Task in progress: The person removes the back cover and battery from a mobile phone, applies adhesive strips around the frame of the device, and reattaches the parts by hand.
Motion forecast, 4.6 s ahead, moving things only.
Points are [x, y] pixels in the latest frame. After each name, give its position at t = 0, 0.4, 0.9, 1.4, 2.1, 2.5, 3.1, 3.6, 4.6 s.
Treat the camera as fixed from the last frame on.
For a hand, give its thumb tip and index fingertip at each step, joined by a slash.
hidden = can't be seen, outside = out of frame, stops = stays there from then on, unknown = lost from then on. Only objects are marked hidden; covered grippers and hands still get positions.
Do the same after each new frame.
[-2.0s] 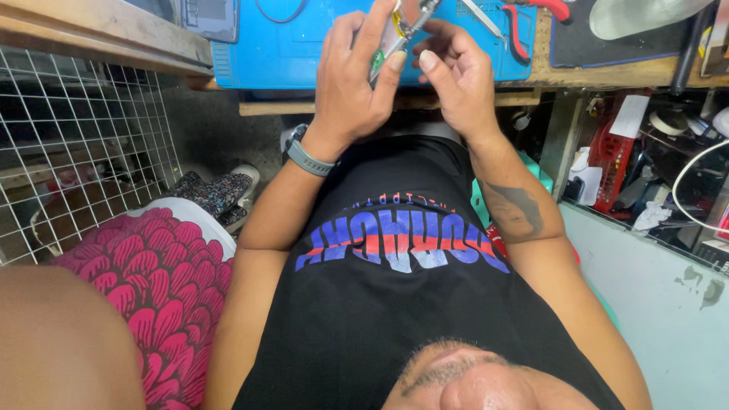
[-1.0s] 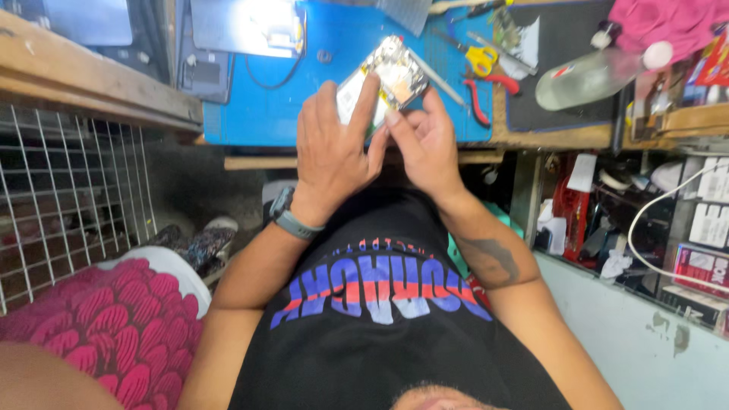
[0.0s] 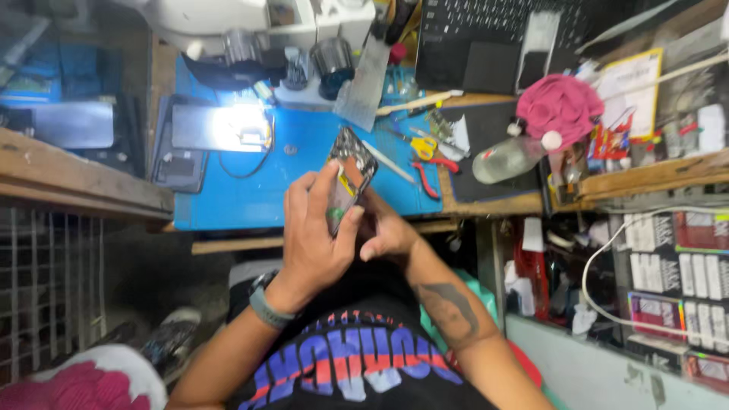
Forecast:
opened phone with exposed battery: [347, 182] [343, 162] [366, 162] [368, 163] [370, 158] [366, 154] [364, 157] [364, 157] [358, 158]
left hand: [357, 211]/[330, 163] [310, 169]/[356, 153] [322, 158]/[388, 167] [323, 158]/[392, 167] [326, 152]/[385, 154] [326, 150]/[378, 153] [327, 151]/[381, 157] [326, 151]/[380, 159] [376, 184]/[346, 143]
right hand: [368, 260]/[345, 168] [403, 224]/[390, 150] [416, 233]/[422, 163] [427, 232]/[420, 166] [419, 206]/[407, 158] [414, 190]/[382, 172] [410, 197]/[381, 172] [410, 199]/[380, 180] [368, 223]/[376, 212]

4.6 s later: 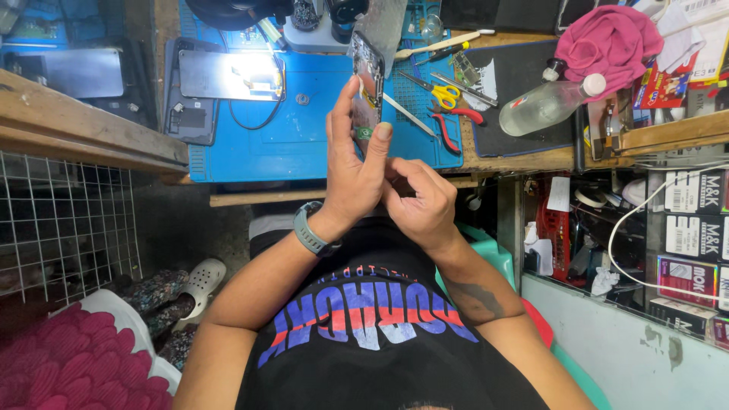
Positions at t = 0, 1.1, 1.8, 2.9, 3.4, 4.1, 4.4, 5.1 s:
opened phone with exposed battery: [367, 97] [371, 109] [385, 105] [346, 137] stops
shiny phone display panel: [230, 75] [230, 75] [230, 75] [230, 75] [230, 75] [230, 75] [230, 75] [250, 80]
left hand: [387, 127]/[353, 80] [358, 137]/[346, 101] [377, 154]/[364, 103] [324, 133]/[342, 114] [340, 170]/[334, 112] [337, 165]/[323, 111] [315, 155]/[298, 125] [246, 102]/[235, 74]
right hand: [378, 173]/[387, 160] [397, 166]/[398, 155] [399, 158]/[394, 148] [416, 104]/[420, 92] [397, 136]/[407, 114] [399, 135]/[410, 115] stops

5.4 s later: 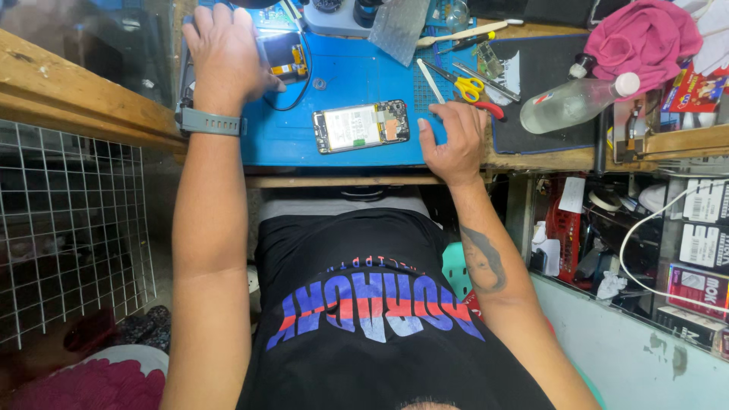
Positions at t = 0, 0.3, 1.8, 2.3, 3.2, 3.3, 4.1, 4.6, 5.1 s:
shiny phone display panel: [271, 59] [271, 48] [259, 42] [270, 34] [273, 48] stops
left hand: [277, 83]/[246, 34] [260, 69]/[249, 50] [250, 42]/[219, 6] [263, 39]/[232, 1] outside outside outside [375, 180]/[374, 174] [370, 182]/[369, 177]
right hand: [422, 122]/[433, 108] [425, 122]/[435, 107] [408, 148]/[420, 121] [408, 145]/[421, 119] [390, 204]/[398, 188] [393, 203]/[401, 189] [390, 201]/[398, 189] [437, 116]/[448, 106] [390, 197]/[394, 173]

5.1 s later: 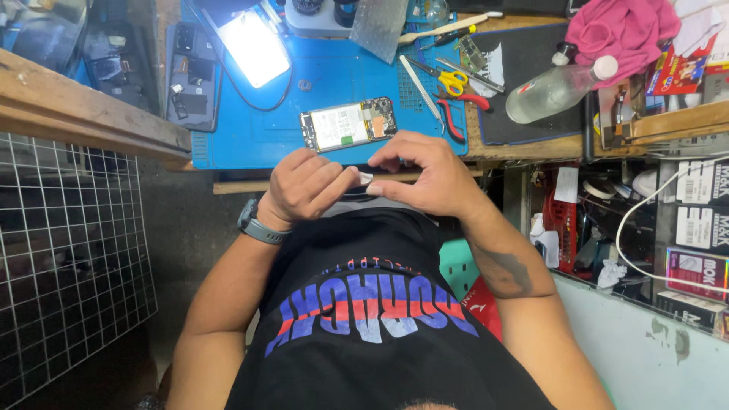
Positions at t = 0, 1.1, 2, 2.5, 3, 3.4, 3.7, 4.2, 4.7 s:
small white adhesive strip: [364, 178] [361, 187] [360, 137] hidden hidden hidden hidden hidden hidden
left hand: [353, 175]/[352, 169] [350, 183]/[344, 181] [344, 169]/[342, 145] [342, 171]/[337, 139] [342, 170]/[336, 139] [341, 171]/[334, 140] [340, 172]/[334, 138] [341, 177]/[337, 137] [341, 173]/[334, 129]
right hand: [374, 188]/[377, 165] [367, 188]/[366, 183] [364, 138]/[367, 132] [349, 135]/[353, 131] [346, 136]/[351, 130] [347, 135]/[352, 130] [347, 135]/[351, 115] [342, 115]/[356, 88] [365, 157]/[357, 142]

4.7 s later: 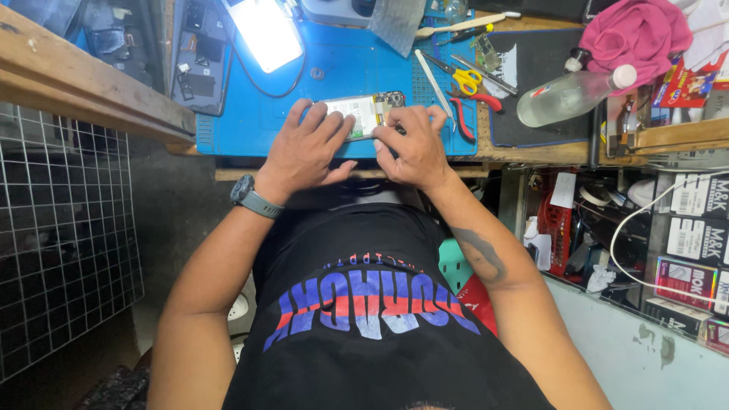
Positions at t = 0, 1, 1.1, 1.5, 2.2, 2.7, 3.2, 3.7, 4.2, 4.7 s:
black phone housing frame: [202, 56] [202, 56] [202, 56] [202, 56] [198, 46] [197, 41] [199, 37] [199, 40] [199, 29] [216, 66]
left hand: [351, 162]/[348, 116] [347, 170]/[349, 127] [347, 173]/[348, 131] [324, 154]/[315, 140] [224, 88]/[225, 90] [227, 86]/[229, 90] [235, 80]/[235, 85] [225, 80]/[228, 85] [234, 64]/[232, 77] [260, 114]/[248, 128]
right hand: [376, 147]/[371, 131] [357, 156]/[353, 112] [357, 154]/[353, 114] [390, 151]/[403, 103] [374, 135]/[389, 113] [373, 134]/[387, 111] stops

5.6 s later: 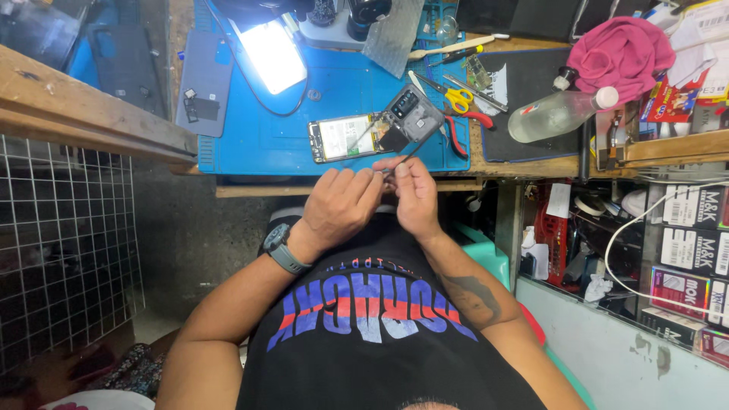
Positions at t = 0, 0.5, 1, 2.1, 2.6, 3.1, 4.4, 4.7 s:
black phone housing frame: [401, 128] [414, 123] [396, 136] [388, 128] [392, 120] [424, 103] [467, 110] [461, 114]
left hand: [377, 187]/[373, 179] [350, 111]/[363, 110] [362, 113]/[375, 132] [367, 115]/[376, 137] [358, 113]/[364, 130] [346, 163]/[342, 99] [370, 146]/[366, 137] [382, 146]/[376, 133]
right hand: [405, 167]/[391, 168] [433, 152]/[418, 159] [429, 160]/[413, 170] [384, 170]/[388, 118] [380, 169]/[413, 100] [406, 150]/[461, 84] [450, 153]/[509, 87] [445, 162]/[499, 96]

